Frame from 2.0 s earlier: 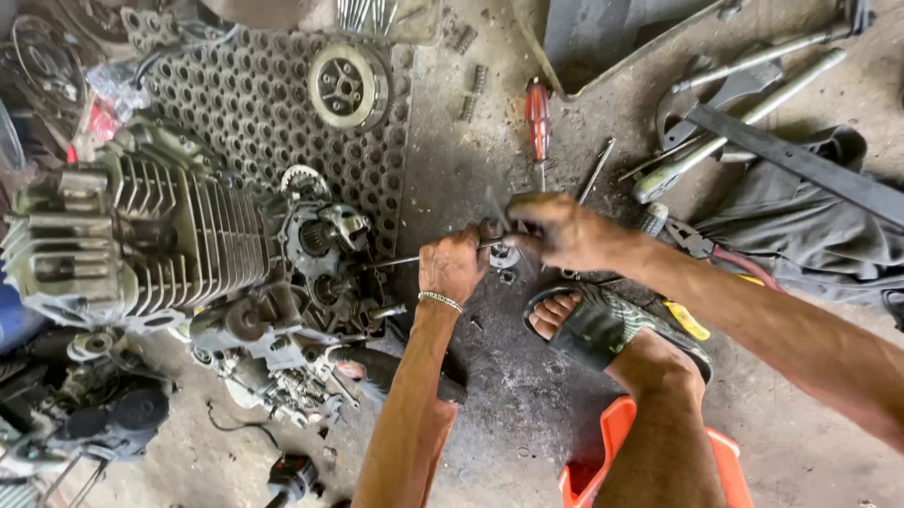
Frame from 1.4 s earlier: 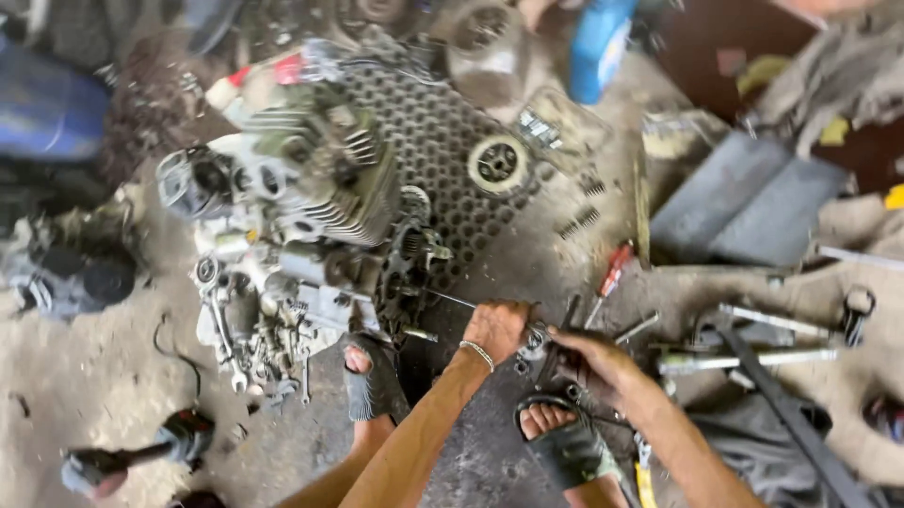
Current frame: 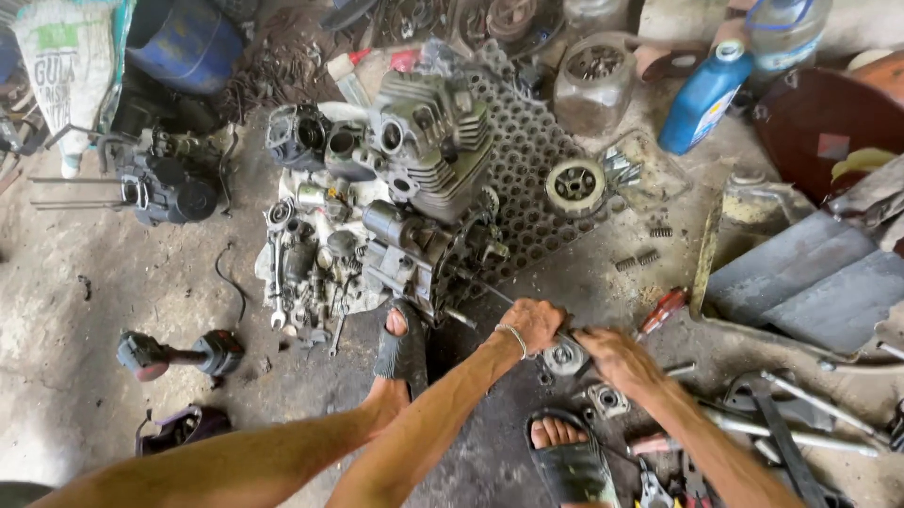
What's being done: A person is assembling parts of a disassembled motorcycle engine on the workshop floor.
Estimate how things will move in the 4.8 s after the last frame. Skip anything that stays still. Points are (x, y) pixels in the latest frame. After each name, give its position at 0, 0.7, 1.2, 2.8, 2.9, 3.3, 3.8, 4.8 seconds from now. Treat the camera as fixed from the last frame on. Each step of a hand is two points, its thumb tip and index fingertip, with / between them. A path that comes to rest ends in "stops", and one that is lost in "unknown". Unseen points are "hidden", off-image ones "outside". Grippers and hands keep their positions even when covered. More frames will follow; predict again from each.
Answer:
T-handle socket wrench: (530, 313) (532, 317) (535, 310) (529, 307) (535, 310) (533, 312) (539, 321) (551, 314)
left hand: (559, 342)/(548, 327) (545, 339)/(552, 314) (543, 340)/(544, 312) (554, 320)/(553, 307) (550, 327)/(554, 308) (539, 326)/(550, 308) (545, 325)/(551, 305) (543, 325)/(553, 294)
right hand: (586, 358)/(574, 330) (574, 359)/(570, 339) (565, 336)/(565, 354) (586, 340)/(578, 333) (573, 321)/(581, 356) (576, 320)/(586, 360) (570, 337)/(570, 348) (585, 346)/(573, 322)

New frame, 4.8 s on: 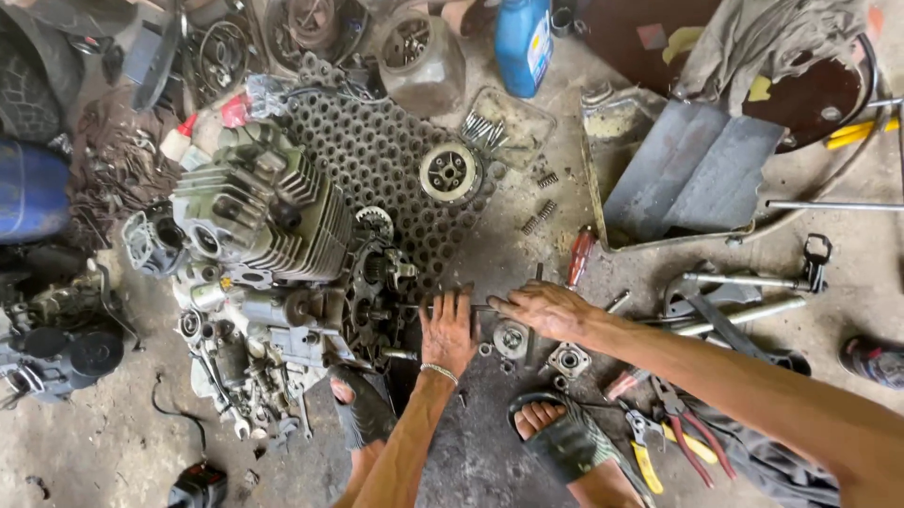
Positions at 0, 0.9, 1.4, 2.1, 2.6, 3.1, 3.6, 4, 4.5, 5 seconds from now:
T-handle socket wrench: (477, 308) (519, 295) (525, 308) stops
left hand: (476, 321)/(470, 290) (491, 371)/(486, 331) (459, 426)/(445, 383) (126, 495)/(98, 448) outside outside outside outside outside outside
right hand: (517, 326)/(498, 308) (570, 329)/(553, 305) (598, 341)/(580, 307) (383, 439)/(370, 389) (395, 425)/(385, 357) (554, 296)/(543, 255) (535, 330)/(523, 270) (541, 369)/(494, 312) (507, 483)/(447, 408) (446, 500)/(382, 439)

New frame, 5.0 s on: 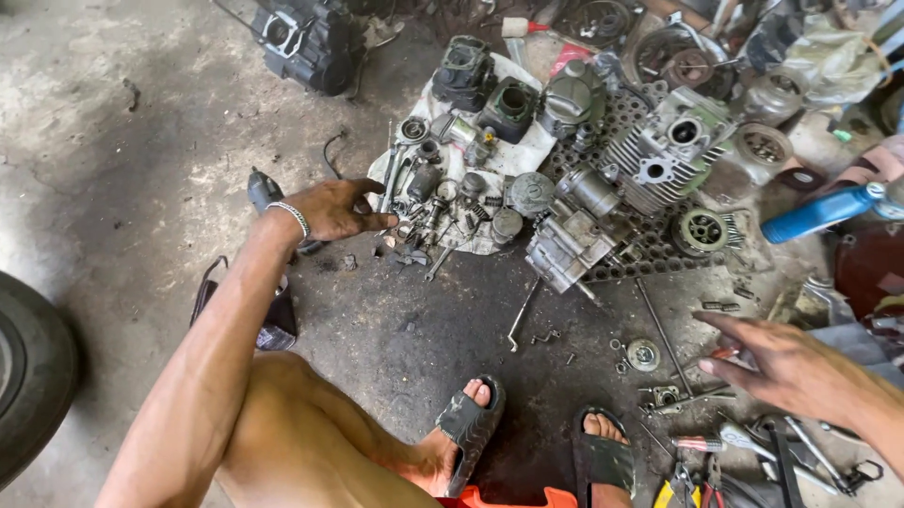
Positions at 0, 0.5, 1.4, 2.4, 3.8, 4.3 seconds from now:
left hand: (401, 220)/(385, 190) (431, 215)/(416, 186) (461, 208)/(453, 182) (516, 204)/(504, 178) (573, 257)/(564, 217) (567, 258)/(557, 218)
right hand: (714, 378)/(698, 317) (703, 363)/(694, 299) (729, 346)/(732, 293) (746, 351)/(754, 292) (729, 381)/(740, 349) (727, 375)/(732, 351)

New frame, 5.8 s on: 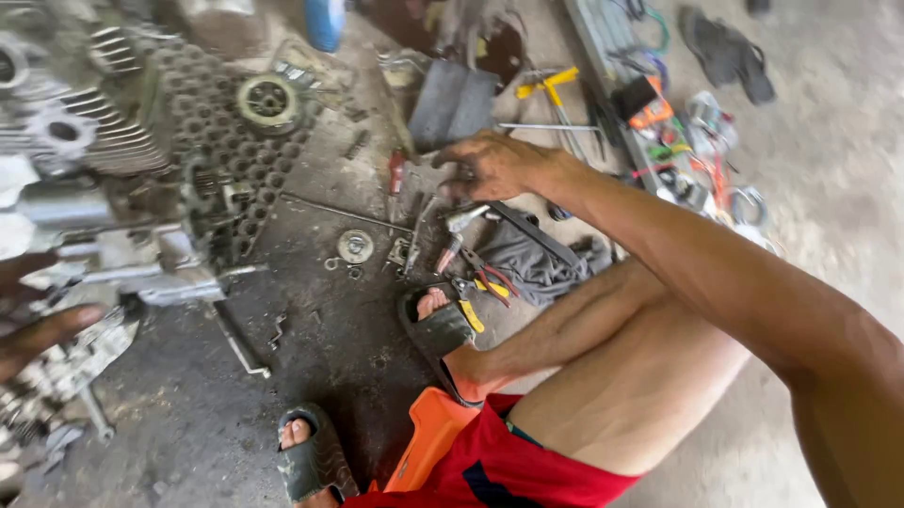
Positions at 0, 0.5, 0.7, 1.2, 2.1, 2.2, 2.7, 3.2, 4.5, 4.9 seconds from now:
gear shift shaft with spring and arm: hidden (501, 178) (506, 177) (502, 145) (83, 118) (70, 124) (208, 117) (220, 128) (9, 110) (44, 122)
left hand: (92, 313)/(56, 254) (193, 316)/(167, 266) (195, 318)/(163, 280) (190, 334)/(163, 296) (147, 304)/(148, 251) (110, 313)/(120, 257) (88, 312)/outside (1, 344)/outside outside outside
right hand: (443, 195)/(431, 166) (500, 191)/(496, 165) (514, 180)/(511, 180) (520, 176)/(512, 157) (95, 127)/(83, 114) (34, 14)/(10, 101) outside outside/(143, 7) outside/(14, 232) (25, 114)/(52, 189)

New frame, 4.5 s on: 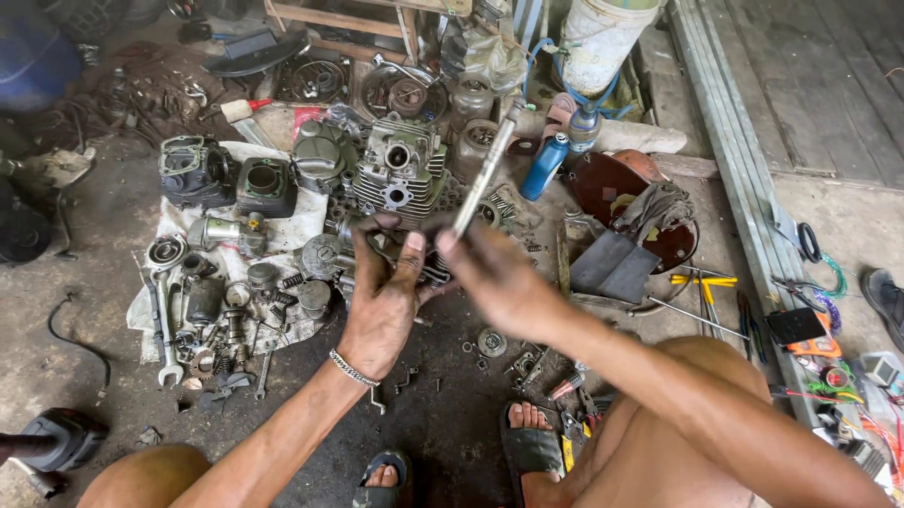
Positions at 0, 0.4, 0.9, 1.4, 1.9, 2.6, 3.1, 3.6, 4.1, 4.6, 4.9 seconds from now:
gear shift shaft with spring and arm: (473, 198) (483, 206) (457, 256) (459, 229) (440, 253) (435, 268) (430, 271) (305, 330) (56, 499) outside outside
left hand: (412, 234)/(401, 216) (428, 254)/(410, 246) (407, 286)/(389, 283) (475, 322)/(453, 290) (428, 251)/(378, 168) (395, 240)/(381, 202) (426, 250)/(371, 183) (318, 277)/(339, 307) (63, 414)/(108, 452) outside/(30, 498) (20, 452)/(62, 480)
right hand: (442, 238)/(428, 246) (487, 202)/(449, 233) (570, 146)/(588, 105) (468, 234)/(451, 255) (453, 269)/(455, 287) (441, 286)/(455, 300) (436, 284)/(438, 288) (310, 350)/(310, 337) (276, 389)/(270, 372) (243, 389)/(242, 373) (233, 386)/(237, 379)

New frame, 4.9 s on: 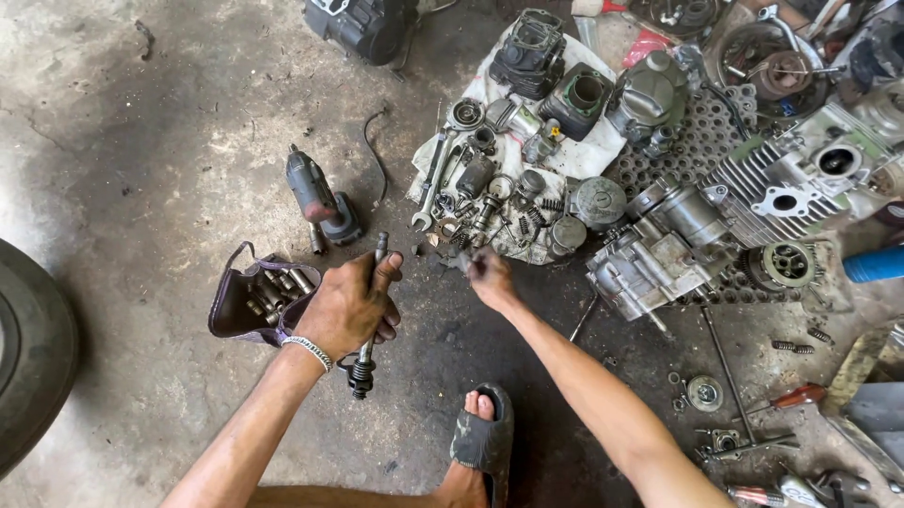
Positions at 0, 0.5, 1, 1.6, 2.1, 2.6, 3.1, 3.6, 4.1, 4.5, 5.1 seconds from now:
gear shift shaft with spring and arm: (370, 322) (507, 311) (804, 322) outside outside (903, 350) (891, 338) (866, 331) (882, 350) outside outside
small gray sandpaper scrap: (466, 262) (617, 270) (854, 309) outside outside outside outside outside outside outside outside
left hand: (402, 256)/(401, 290) (531, 276)/(516, 288) (879, 250)/(823, 289) outside outside outside outside outside outside outside outside
right hand: (462, 268)/(467, 264) (615, 274)/(597, 244) (802, 332)/(823, 281) outside outside/(902, 333) (893, 335)/(895, 333) outside outside (899, 333)/(880, 314) outside outside

